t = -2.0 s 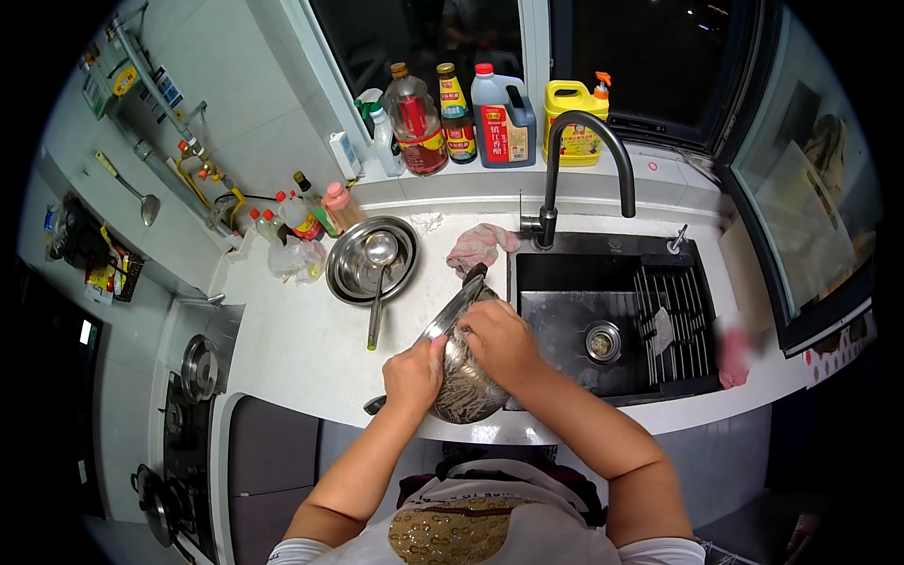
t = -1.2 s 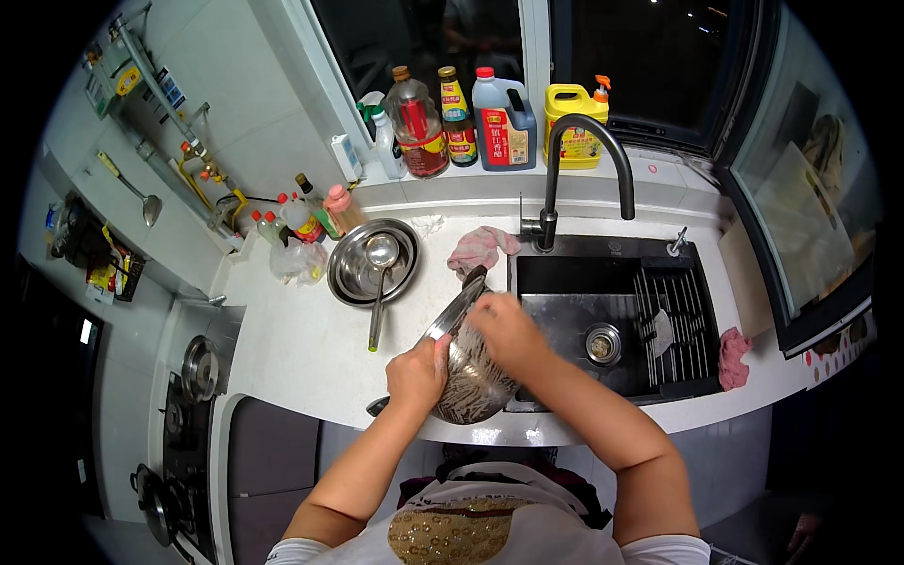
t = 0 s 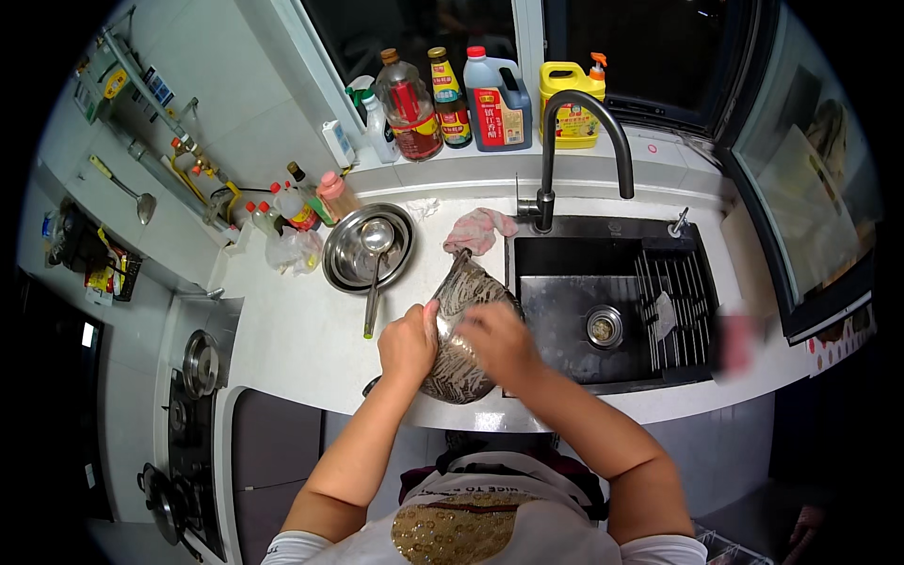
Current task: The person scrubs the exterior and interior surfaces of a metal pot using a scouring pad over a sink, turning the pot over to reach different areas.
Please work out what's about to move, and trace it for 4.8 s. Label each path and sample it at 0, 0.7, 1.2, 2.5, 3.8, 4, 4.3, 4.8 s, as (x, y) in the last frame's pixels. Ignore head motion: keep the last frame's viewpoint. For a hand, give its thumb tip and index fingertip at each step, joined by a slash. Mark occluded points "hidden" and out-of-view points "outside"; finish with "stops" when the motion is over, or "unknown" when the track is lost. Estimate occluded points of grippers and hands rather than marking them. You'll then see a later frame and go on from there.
steel pot with black handles: (460, 339) (469, 336) (457, 330) (449, 328) (436, 343) (430, 347) stops
steel wool scouring pad: hidden (497, 293) (478, 353) hidden (471, 303) (469, 301) (465, 299) hidden
left hand: (434, 303)/(423, 326) (425, 311)/(414, 333) (412, 302)/(406, 326) (416, 295)/(395, 318) (403, 300)/(382, 330) (401, 304)/(381, 333) (395, 305)/(379, 335) (388, 309)/(375, 337)
right hand: (472, 338)/(464, 327) (501, 304)/(491, 294) (496, 354)/(485, 349) (471, 358)/(458, 350) (474, 311)/(466, 302) (443, 329)/(431, 323) (464, 305)/(460, 295) (447, 317)/(438, 308)

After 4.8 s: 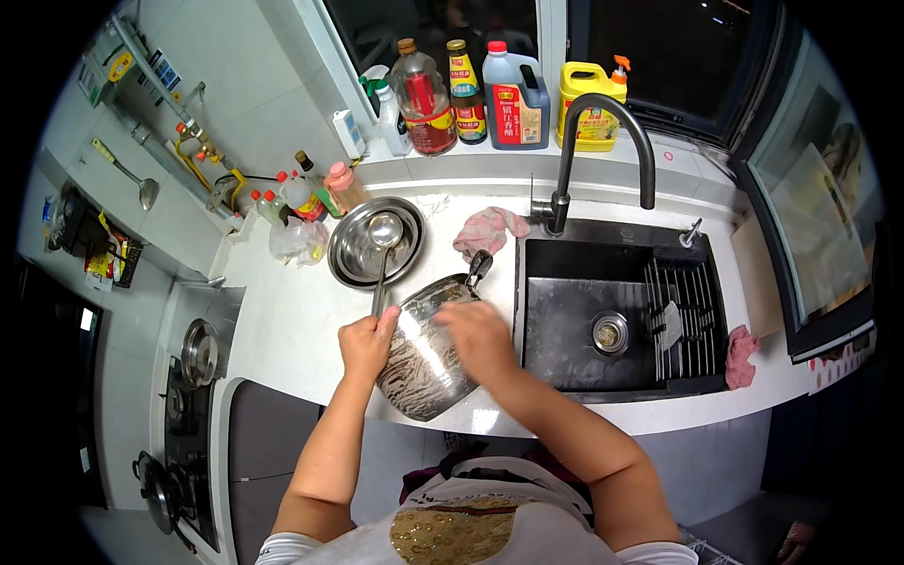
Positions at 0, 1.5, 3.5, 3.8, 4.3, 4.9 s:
left hand: (396, 309)/(381, 337) (384, 310)/(386, 338) (422, 349)/(407, 342) (423, 362)/(407, 345) stops
right hand: (457, 321)/(448, 311) (438, 293)/(432, 287) (425, 288)/(418, 280) (400, 321)/(397, 316) (407, 311)/(402, 307) (403, 319)/(397, 317)

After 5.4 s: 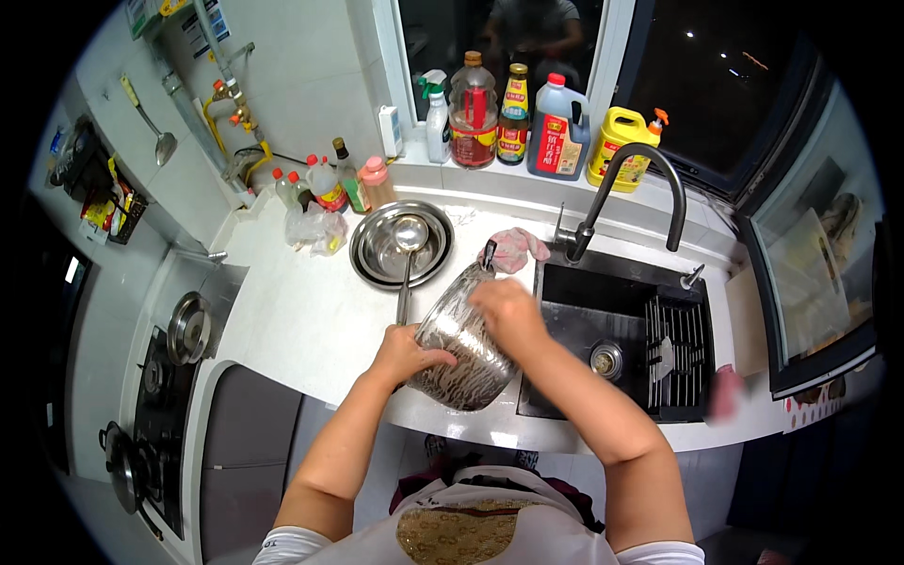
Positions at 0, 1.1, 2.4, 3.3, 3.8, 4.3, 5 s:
steel wool scouring pad: hidden (461, 322) (463, 317) (490, 289) (479, 300) (452, 325) hidden
left hand: (453, 361)/(437, 343) (436, 324)/(431, 335) (443, 322)/(435, 330) (445, 317)/(440, 328) stops
right hand: (478, 318)/(466, 307) (472, 338)/(457, 322) (474, 321)/(465, 300) (485, 300)/(484, 282) (476, 307)/(473, 288) (473, 340)/(452, 323) (466, 375)/(448, 357)

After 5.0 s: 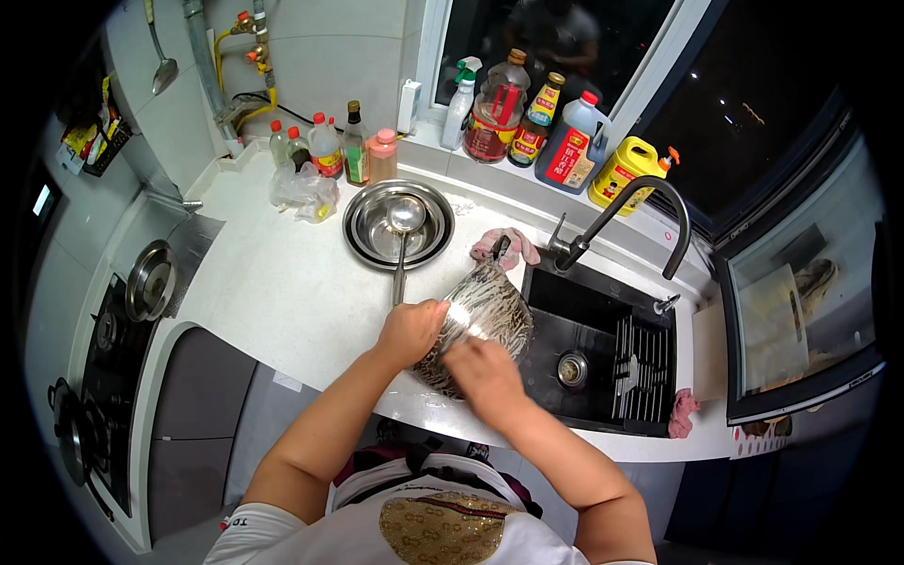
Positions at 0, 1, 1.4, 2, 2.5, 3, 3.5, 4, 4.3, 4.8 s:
steel pot with black handles: (476, 325) (474, 321) (478, 321) (477, 323) (475, 324) (475, 326) (472, 323) (470, 328) (466, 333) (471, 343)
steel wool scouring pad: hidden (471, 333) (501, 311) (498, 315) (492, 328) (509, 301) (485, 333) (495, 313) (485, 330) (506, 303)
left hand: (447, 306)/(434, 321) (455, 296)/(442, 315) (463, 292)/(450, 313) (462, 295)/(449, 316) (459, 297)/(446, 318) (458, 298)/(444, 319) (453, 300)/(438, 319) (449, 309)/(436, 326) (432, 321)/(421, 334) (456, 293)/(433, 314)
right hand: (468, 369)/(455, 350) (485, 335)/(484, 317) (502, 322)/(506, 299) (495, 321)/(498, 306) (494, 325)/(496, 311) (498, 304)/(509, 295) (479, 327)/(491, 317) (488, 316)/(498, 309) (482, 330)/(488, 315) (499, 303)/(504, 294)

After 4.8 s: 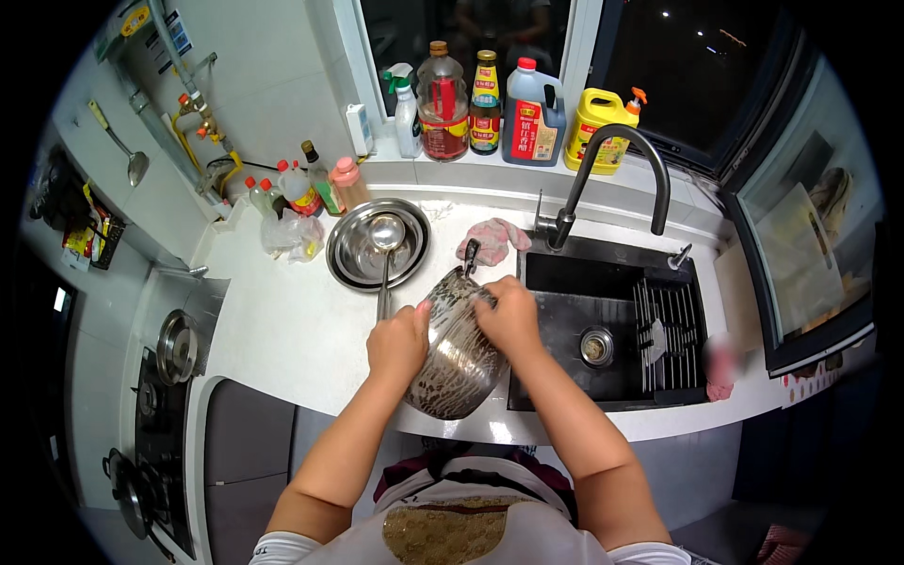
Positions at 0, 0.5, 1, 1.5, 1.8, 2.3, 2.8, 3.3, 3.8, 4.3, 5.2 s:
steel wool scouring pad: (484, 299) (469, 301) (471, 318) (480, 294) (489, 298) (470, 329) (490, 295) (446, 337) (471, 302) (434, 344) (469, 293)
left hand: (426, 301)/(414, 325) (417, 304)/(405, 329) (409, 309)/(398, 333) (406, 310)/(396, 335) (407, 311)/(397, 338) (407, 317)/(397, 342) (409, 314)/(399, 338) (412, 315)/(401, 339) (409, 315)/(399, 338) stops
right hand: (476, 301)/(481, 290) (461, 311)/(464, 298) (472, 315)/(471, 306) (469, 304)/(471, 293) (481, 308)/(479, 297) (474, 324)/(462, 316) (475, 306)/(475, 296) (457, 324)/(452, 317) (463, 312)/(456, 303) (447, 329)/(438, 322) (466, 302)/(456, 294)

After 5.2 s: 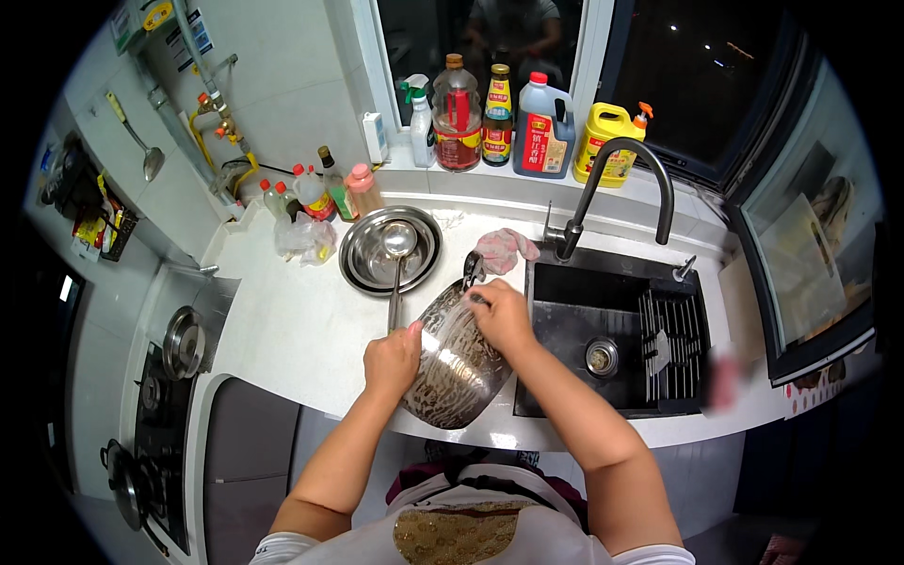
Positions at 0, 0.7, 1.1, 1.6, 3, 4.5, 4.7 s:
steel wool scouring pad: (477, 299) (450, 328) (479, 300) (456, 337) (486, 308) (468, 322) (484, 307)
right hand: (475, 308)/(465, 300) (464, 319)/(453, 309) (477, 312)/(467, 302) (466, 336)/(458, 326) (483, 316)/(480, 305) (485, 331)/(470, 320) (490, 321)/(479, 312)

